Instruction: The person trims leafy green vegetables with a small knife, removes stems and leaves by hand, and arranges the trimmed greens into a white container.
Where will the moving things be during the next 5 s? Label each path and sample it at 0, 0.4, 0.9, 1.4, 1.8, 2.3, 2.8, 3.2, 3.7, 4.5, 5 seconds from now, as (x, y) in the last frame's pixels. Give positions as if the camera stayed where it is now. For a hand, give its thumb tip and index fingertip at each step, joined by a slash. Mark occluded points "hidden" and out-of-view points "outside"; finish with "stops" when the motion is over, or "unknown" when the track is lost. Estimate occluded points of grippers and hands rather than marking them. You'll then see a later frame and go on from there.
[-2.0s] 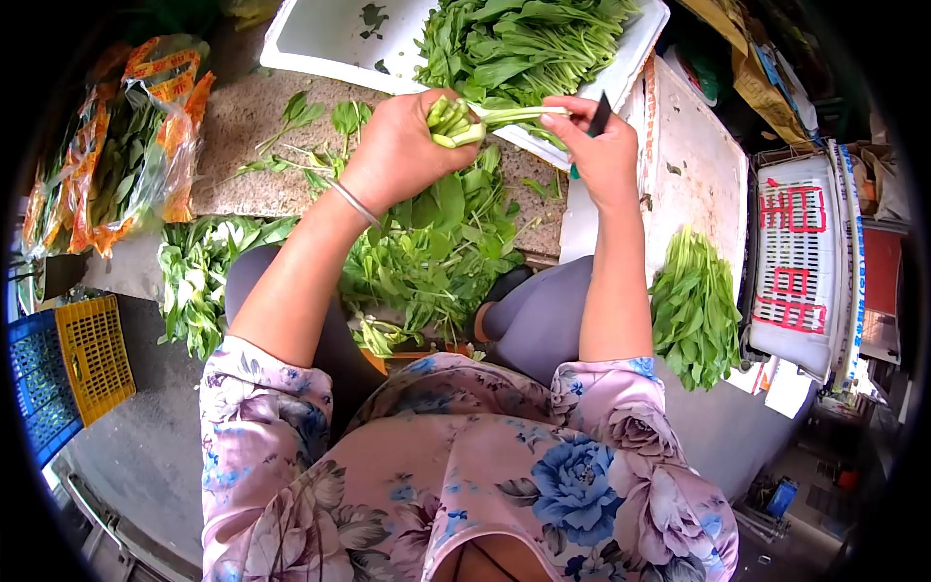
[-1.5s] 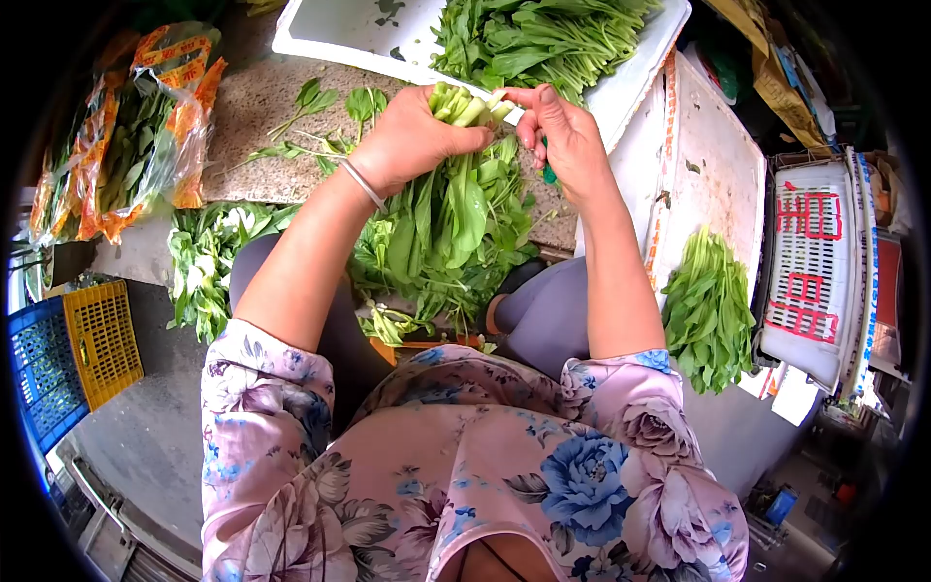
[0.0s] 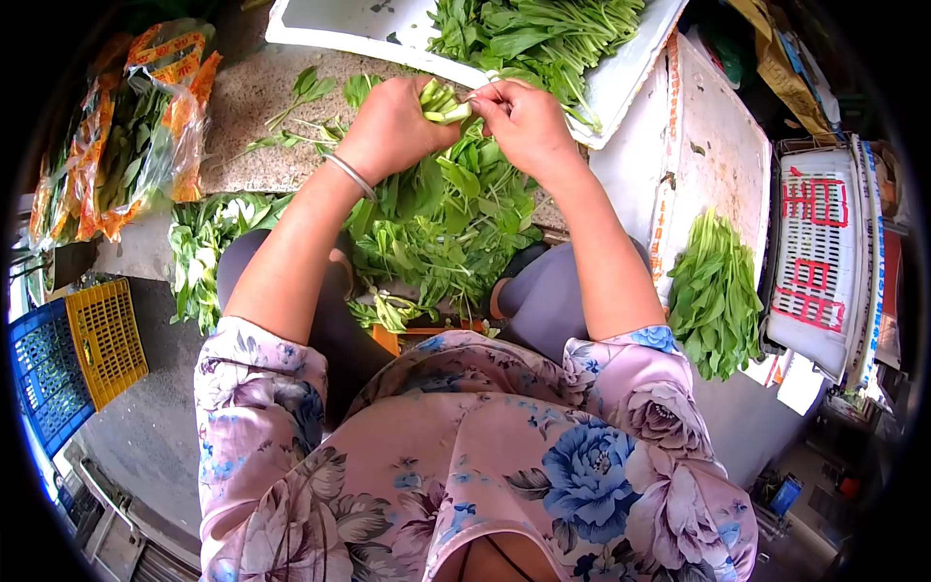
small knife with green handle: (495, 99) (521, 99) (520, 102) (596, 97) (619, 81) (522, 101) (518, 133) (576, 109) (627, 92) (542, 125) (508, 140)
thick bunch of leafy greens: (422, 148) (402, 147) (408, 168) (409, 169) (394, 151) (423, 150) (423, 166) (420, 161) (403, 147) (430, 163) (404, 169)
left hand: (453, 130)/(439, 107) (436, 105)/(431, 77) (448, 138)/(448, 123) (454, 128)/(454, 99) (431, 111)/(425, 93) (451, 136)/(457, 104) (456, 128)/(454, 108) (455, 130)/(460, 110) (439, 105)/(435, 78) (462, 132)/(458, 100) (440, 133)/(435, 108)
right hand: (472, 103)/(478, 100) (488, 120)/(492, 113) (480, 119)/(472, 101) (595, 106)/(599, 102) (586, 74)/(593, 77) (478, 79)/(478, 93) (488, 72)/(462, 80) (544, 71)/(548, 68) (605, 79)/(606, 87) (515, 72)/(489, 71) (471, 89)/(454, 103)

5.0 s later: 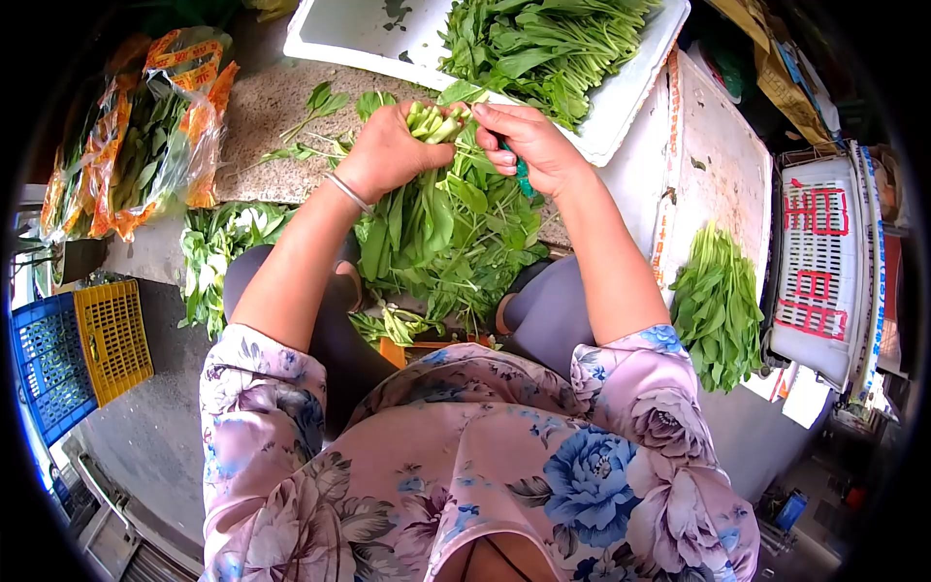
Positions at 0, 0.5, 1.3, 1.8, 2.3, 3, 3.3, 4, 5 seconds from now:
small knife with green handle: (514, 157) (516, 149) (521, 137) (589, 104) (618, 110) (662, 123) (682, 130) hidden hidden
thick bunch of leafy greens: (416, 183) (411, 186) (434, 192) (441, 206) (453, 171) (471, 162) (631, 159) (730, 331) hidden
left hand: (450, 150)/(445, 126) (445, 156)/(441, 136) (470, 156)/(468, 125) (484, 176)/(488, 148) (419, 94)/(430, 94) (428, 62)/(451, 67) (455, 57)/(491, 72) (482, 115)/(486, 114) (430, 64)/(438, 65)
right hand: (480, 108)/(463, 121) (477, 141)/(474, 138) (480, 126)/(483, 132) (580, 63)/(560, 55) (451, 130)/(468, 105) (447, 148)/(455, 123) (639, 140)/(631, 111) (744, 307)/(753, 306) (628, 95)/(624, 95)

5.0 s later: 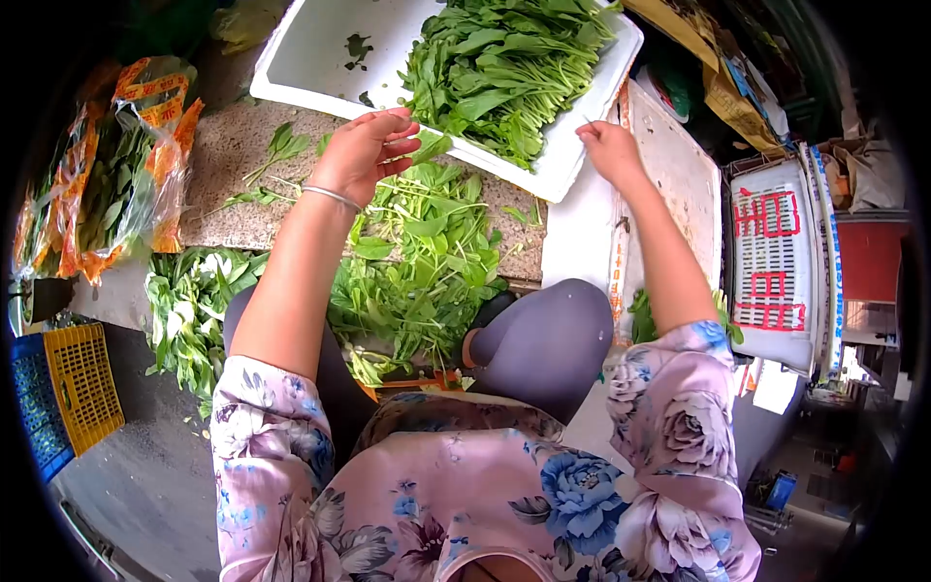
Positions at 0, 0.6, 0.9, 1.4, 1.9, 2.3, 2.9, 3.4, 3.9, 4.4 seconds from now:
small knife with green handle: hidden hidden hidden (605, 151) (513, 200) (511, 192) (558, 156) (498, 194) stops
small bunch of long-stemmed greens: hidden (507, 105) (507, 105) (548, 88) (433, 171) (409, 181) (408, 178) (402, 165) (392, 180) (394, 180)
left hand: (400, 114)/(406, 114) (389, 104)/(396, 105) (406, 109)/(412, 108) (415, 116)/(415, 113) (444, 190)/(453, 135) (454, 160)/(450, 159) (447, 161)/(428, 151) (425, 168)/(419, 149) (423, 174)/(421, 154) (408, 150)/(427, 154)
right hand: (582, 133)/(578, 133) (512, 133)/(534, 116) (520, 129)/(536, 117) (571, 119)/(574, 138) (492, 147)/(474, 180) (511, 133)/(484, 129) (538, 121)/(530, 125) (479, 143)/(461, 119) (485, 140)/(471, 122) (479, 149)/(453, 125)

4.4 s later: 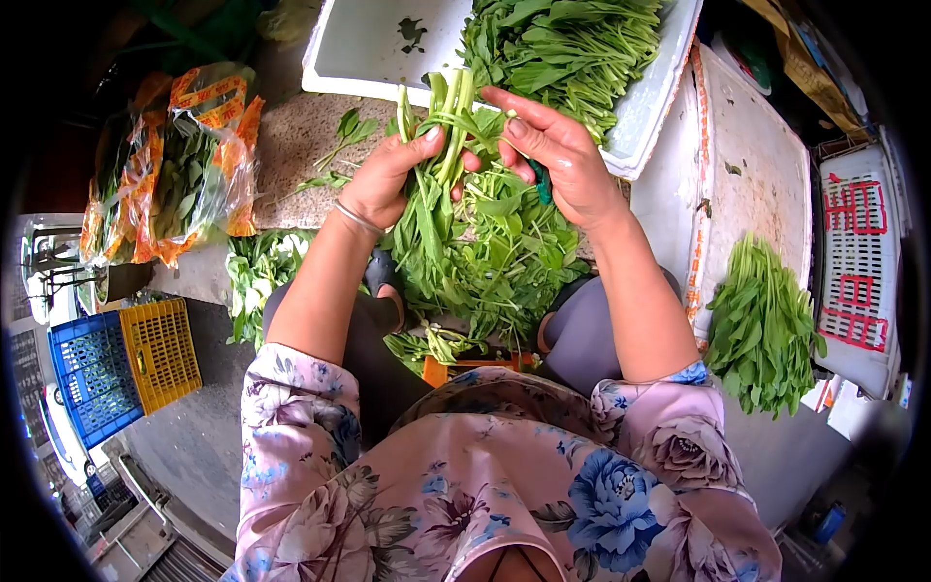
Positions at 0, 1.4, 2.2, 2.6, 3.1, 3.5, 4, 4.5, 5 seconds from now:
small knife with green handle: (538, 173) hidden (568, 125) (550, 137) (549, 137) (548, 137) (579, 108) (548, 136) (541, 160)
small bunch of long-stemmed greens: (436, 163) (442, 153) (439, 163) (450, 165) (443, 155) (457, 168) (454, 180) (465, 165) (451, 157)
left hand: (438, 132)/(466, 133) (468, 154)/(462, 144) (466, 137)/(462, 134) (472, 142)/(478, 132) (450, 126)/(457, 126) (478, 146)/(478, 132) (492, 159)/(489, 147) (496, 159)/(482, 142) (447, 114)/(465, 116)
right hand: (510, 124)/(486, 101) (500, 113)/(494, 92) (525, 96)/(535, 98) (514, 106)/(509, 106) (534, 120)/(547, 119) (498, 118)/(501, 111) (573, 116)/(574, 114) (510, 105)/(506, 106) (547, 84)/(544, 95)

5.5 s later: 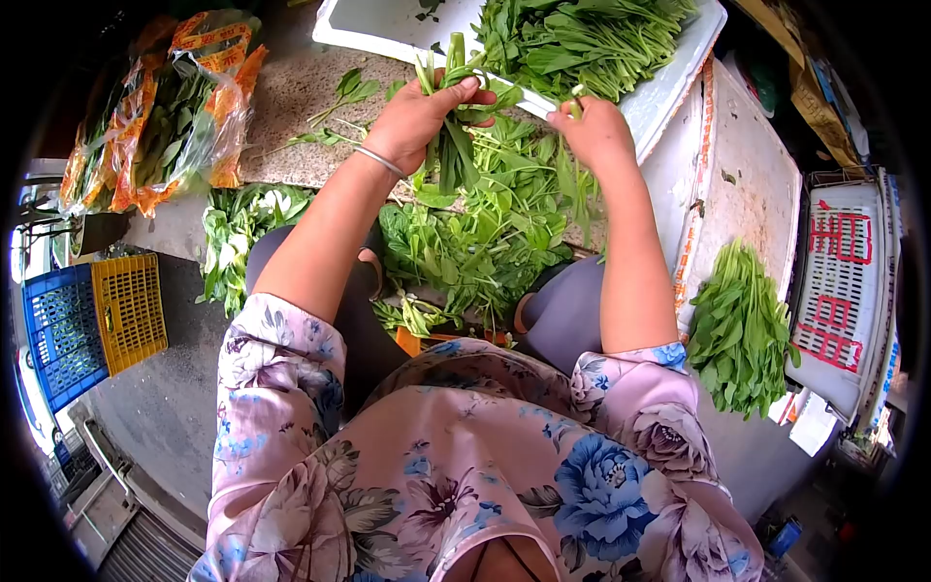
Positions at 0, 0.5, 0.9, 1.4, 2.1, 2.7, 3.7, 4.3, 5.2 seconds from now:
small knife with green handle: (545, 156) (535, 177) (602, 128) (598, 90) (643, 91) (608, 82) (549, 97) (514, 105) hidden
small bunch of long-stemmed greens: (454, 124) (479, 121) (499, 119) (511, 134) (548, 126) (528, 134) (521, 165) (490, 171) (452, 140)
left hand: (474, 79)/(483, 84) (498, 100)/(500, 92) (483, 92)/(480, 89) (501, 103)/(497, 107) (453, 98)/(466, 97) (470, 118)/(456, 100) (513, 114)/(508, 80) (537, 167)/(532, 126) (503, 103)/(496, 109)
right hand: (562, 99)/(580, 110) (519, 88)/(500, 101) (620, 74)/(606, 83) (570, 65)/(557, 76) (617, 56)/(607, 68) (565, 58)/(562, 71) (495, 95)/(503, 106) (491, 96)/(511, 102) (582, 107)/(596, 96)

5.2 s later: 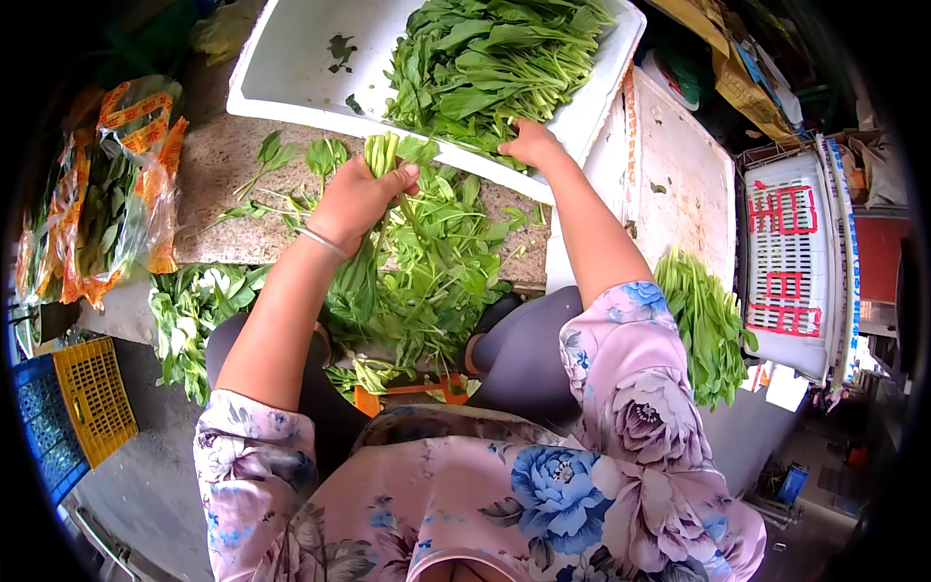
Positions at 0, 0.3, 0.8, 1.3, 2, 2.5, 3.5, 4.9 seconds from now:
small knife with green handle: hidden hidden hidden (573, 155) (534, 167) (540, 128) (380, 176) (505, 207)
small bunch of long-stemmed greens: (371, 218) (376, 202) (373, 199) (350, 183) (305, 194) (296, 180) (229, 230) (421, 251)
handful of loose green leaves: hidden hidden (482, 135) (503, 135) (464, 136) (476, 115) (353, 211) hidden
left hand: (417, 171)/(412, 176) (410, 143)/(412, 152) (410, 141)/(412, 150) (375, 116)/(380, 129) (311, 127)/(315, 133) (296, 107)/(301, 111) (230, 147)/(227, 149) (473, 216)/(478, 178)
right hand: (502, 145)/(515, 129) (491, 157)/(517, 150) (489, 155)/(508, 144) (518, 137)/(519, 130) (475, 149)/(497, 135) (497, 129)/(493, 113) (371, 210)/(383, 177) (460, 198)/(458, 193)

